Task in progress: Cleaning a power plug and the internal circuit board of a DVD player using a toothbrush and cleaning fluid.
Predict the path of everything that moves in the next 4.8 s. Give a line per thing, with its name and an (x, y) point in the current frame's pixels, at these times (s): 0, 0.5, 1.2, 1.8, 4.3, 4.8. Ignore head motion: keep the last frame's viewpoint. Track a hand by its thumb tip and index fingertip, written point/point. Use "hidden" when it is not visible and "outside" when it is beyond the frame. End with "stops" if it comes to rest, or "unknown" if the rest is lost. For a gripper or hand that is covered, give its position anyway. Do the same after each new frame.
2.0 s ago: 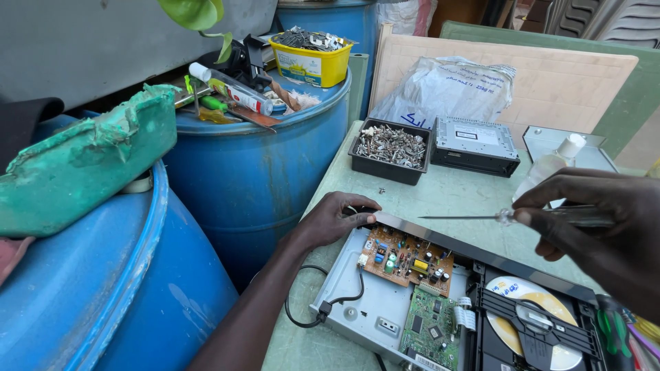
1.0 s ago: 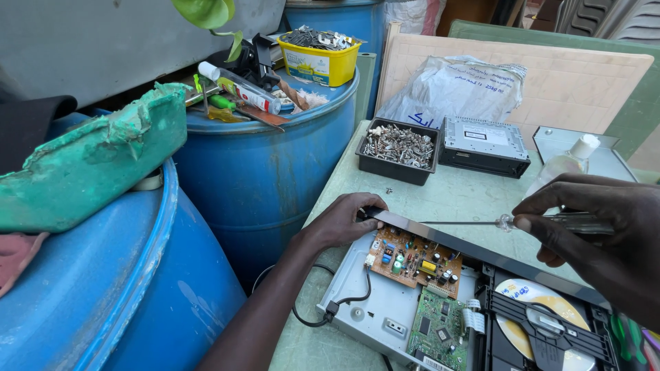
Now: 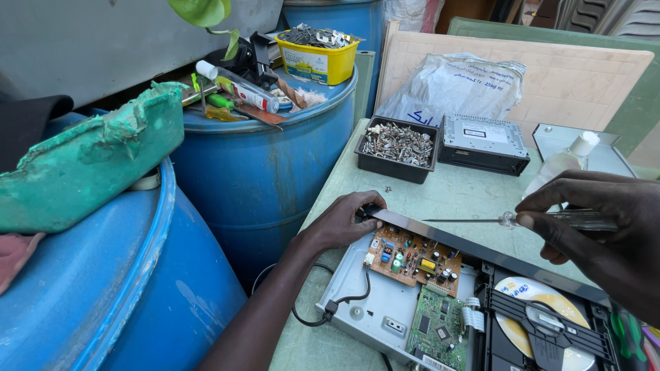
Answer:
clear-handled screwdriver: (515, 220) (509, 224) (493, 230) (474, 240) (476, 288) (460, 275)
left hand: (379, 223)/(385, 211) (386, 232)/(391, 211) (395, 233)/(392, 214) (393, 234)/(391, 215) (405, 230)/(399, 216) (402, 231)/(397, 215)
right hand: (518, 212)/(518, 224) (514, 217)/(513, 229) (493, 229)/(496, 241) (475, 233)/(478, 243) (574, 318)/(569, 292) (464, 290)/(471, 282)

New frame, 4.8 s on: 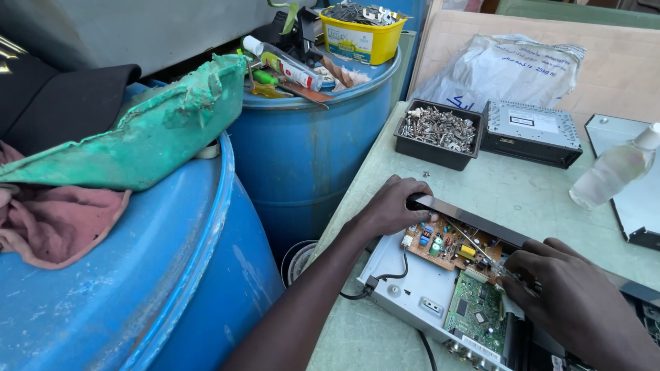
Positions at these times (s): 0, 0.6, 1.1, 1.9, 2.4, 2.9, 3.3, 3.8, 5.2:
clear-handled screwdriver: (495, 266) (528, 253) (521, 257) (518, 261) (567, 220) (470, 194) (465, 197) (465, 199) (454, 199)
left hand: (435, 218)/(431, 202) (433, 218)/(430, 201) (435, 217)/(430, 201) (437, 217)/(434, 201) (438, 219)/(447, 202) stops
right hand: (498, 281)/(506, 274) (537, 266)/(534, 258) (526, 265)/(531, 258) (524, 275)/(526, 268) (582, 232)/(568, 240) (457, 220)/(451, 219) (456, 226)/(455, 219) (455, 228)/(455, 216) (461, 225)/(465, 212)

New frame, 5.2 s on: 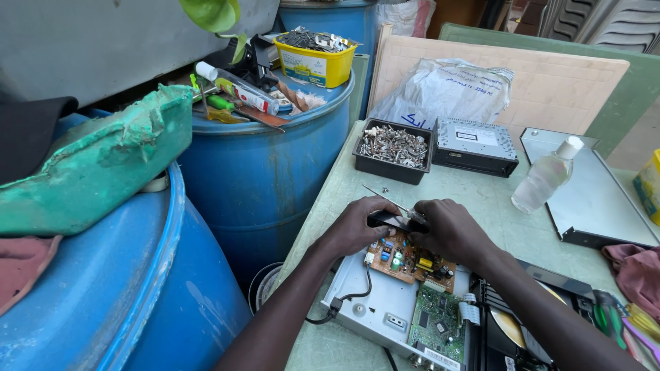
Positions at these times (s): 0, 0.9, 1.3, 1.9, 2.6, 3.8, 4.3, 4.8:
clear-handled screwdriver: (406, 212) (409, 214) (408, 215) (409, 217) (410, 216) (452, 218) (515, 226) (493, 231)
left hand: (394, 233)/(400, 215) (394, 235)/(399, 217) (393, 235)/(399, 217) (394, 235)/(398, 218) (394, 234)/(398, 217) (391, 234)/(402, 217) (383, 228)/(404, 220) (381, 226)/(402, 220)
right hand: (413, 236)/(417, 224) (417, 238)/(420, 227) (410, 240)/(416, 227) (413, 243)/(418, 227) (420, 242)/(415, 225) (456, 230)/(445, 225) (521, 234)/(510, 227) (502, 239)/(499, 219)

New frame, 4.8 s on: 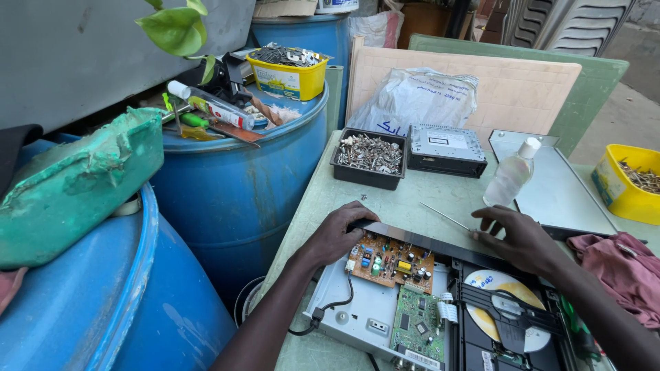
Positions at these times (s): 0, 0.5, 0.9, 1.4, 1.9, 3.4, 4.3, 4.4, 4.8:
left hand: (359, 231)/(379, 224) (359, 230)/(380, 220) (355, 230)/(377, 220) (352, 230)/(370, 221) (350, 229)/(370, 220) (347, 227)/(361, 220) (347, 229)/(369, 220) (348, 230)/(375, 220) (347, 230)/(369, 220)
right hand: (474, 237)/(471, 217) (400, 244)/(388, 218) (401, 241)/(391, 216) (400, 239)/(397, 210) (401, 241)/(394, 211) (400, 241)/(393, 208) (401, 244)/(391, 209) (402, 244)/(387, 205) (402, 245)/(387, 203)

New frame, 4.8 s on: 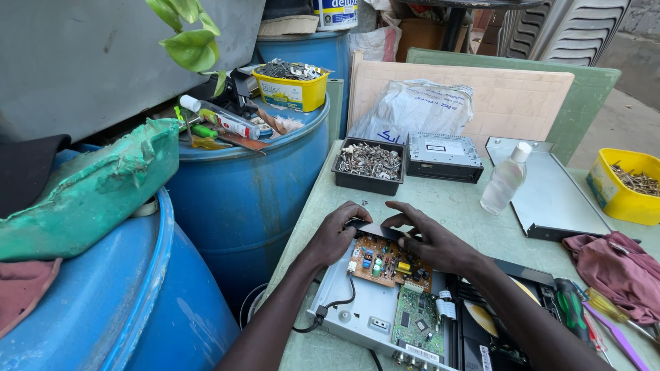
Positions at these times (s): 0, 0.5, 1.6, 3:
open DVD player: (436, 303) (436, 304) (473, 319) (473, 319)
left hand: (348, 231)/(370, 221) (349, 231)/(370, 221) (336, 231)/(345, 209) (331, 365)/(307, 304)
right hand: (402, 244)/(386, 204) (402, 243)/(386, 204) (580, 321)/(574, 273) outside/(560, 344)

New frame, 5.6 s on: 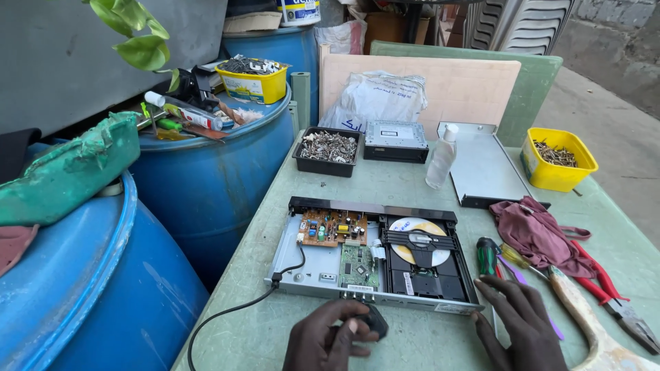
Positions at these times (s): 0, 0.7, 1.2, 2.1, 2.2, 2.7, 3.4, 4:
black power plug with cord: (369, 323) (657, 245) outside (469, 365) (465, 368) (452, 343) (433, 321) (428, 318)
right hand: (471, 319)/(473, 284) (621, 240)/(632, 221) (622, 296)/(618, 293) (493, 369)/(444, 327) outside/(439, 324) (464, 353)/(434, 299) (433, 341)/(459, 247) (431, 339)/(454, 255)

